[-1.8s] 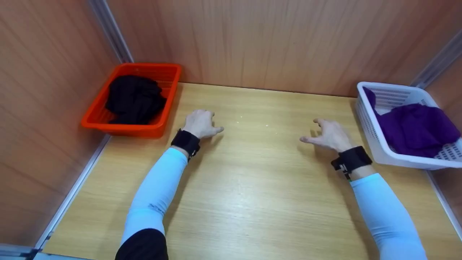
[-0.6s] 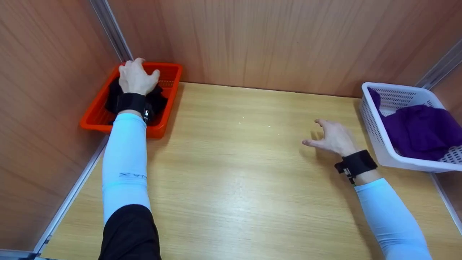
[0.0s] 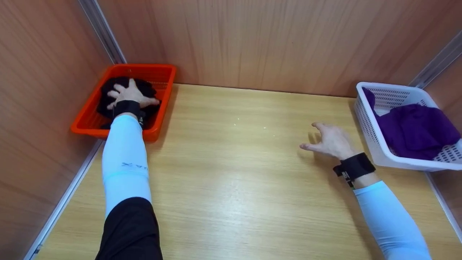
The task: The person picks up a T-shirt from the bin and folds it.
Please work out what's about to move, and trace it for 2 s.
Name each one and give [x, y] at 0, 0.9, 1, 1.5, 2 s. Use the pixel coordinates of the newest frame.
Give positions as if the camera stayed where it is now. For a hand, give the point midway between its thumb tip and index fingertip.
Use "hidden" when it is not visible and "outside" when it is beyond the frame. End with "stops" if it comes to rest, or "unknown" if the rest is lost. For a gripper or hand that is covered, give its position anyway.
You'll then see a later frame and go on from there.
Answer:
black T-shirt: [143, 91] [144, 96] [144, 95] [142, 85] [153, 72]
left hand: [142, 89] [132, 97] [129, 93] [121, 71] [129, 51]
right hand: [304, 135] [301, 135] [301, 135] [296, 135] [289, 141]

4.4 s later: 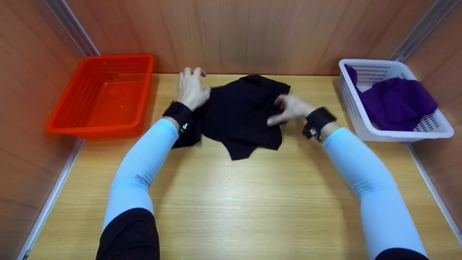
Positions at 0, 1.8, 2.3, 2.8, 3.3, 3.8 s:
black T-shirt: [241, 114] hidden [249, 104] [247, 93] [245, 88] [247, 87]

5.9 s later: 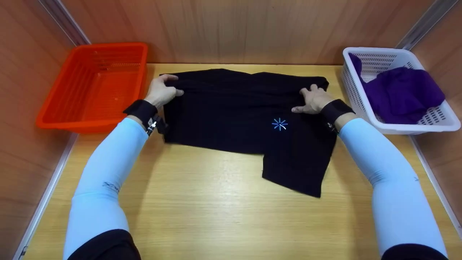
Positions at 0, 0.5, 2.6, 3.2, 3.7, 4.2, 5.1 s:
black T-shirt: [247, 114] [246, 114] [249, 126] [249, 127] [249, 121] [249, 121] [247, 116]

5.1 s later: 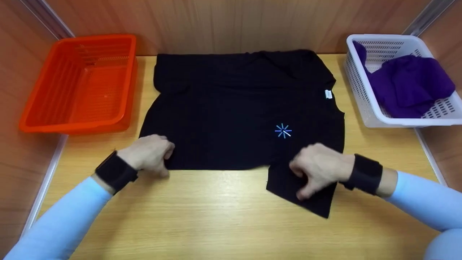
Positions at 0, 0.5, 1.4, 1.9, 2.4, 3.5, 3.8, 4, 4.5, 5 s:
black T-shirt: [244, 113] [244, 116] [240, 108] [243, 95] [239, 98] [239, 104] [239, 104] [239, 105] [244, 109] [244, 107]
left hand: [164, 167] [164, 162] [147, 133] [161, 105] [147, 112] [140, 126] [160, 130] [162, 131] [156, 106] [156, 107]
right hand: [297, 181] [302, 184] [325, 136] [306, 74] [322, 116] [330, 121] [322, 118] [326, 123] [330, 127] [304, 108]

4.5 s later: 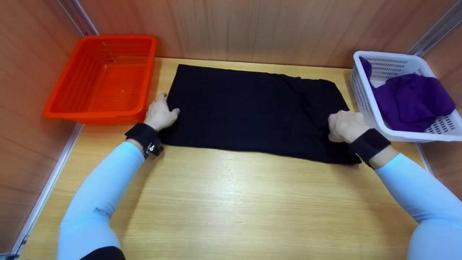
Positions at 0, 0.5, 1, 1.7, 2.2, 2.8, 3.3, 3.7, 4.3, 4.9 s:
black T-shirt: [253, 113] [253, 111] [253, 112] [255, 113] [256, 113] [259, 113] [262, 118] [255, 119] [254, 124] [253, 126]
left hand: [170, 104] [169, 105] [168, 106] [188, 100] [192, 83] [189, 71] [198, 73] [193, 67] [181, 115] [172, 125]
right hand: [334, 136] [310, 116] [309, 108] [313, 92] [306, 86] [307, 82] [310, 87] [317, 98] [321, 129] [309, 143]

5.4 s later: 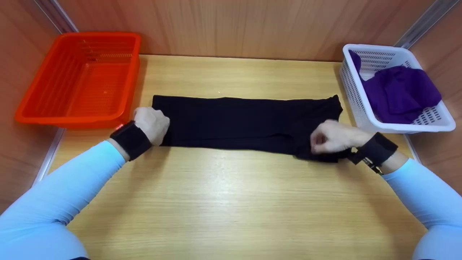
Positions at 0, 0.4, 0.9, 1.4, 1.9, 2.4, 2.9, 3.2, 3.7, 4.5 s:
black T-shirt: [247, 124] [245, 125] [245, 124] [245, 125] [246, 124] [246, 121] [247, 121] [243, 119] [242, 123] [235, 116]
left hand: [152, 129] [171, 112] [163, 113] [157, 105] [184, 123] [202, 154] [221, 153] [241, 160] [269, 159] [256, 153]

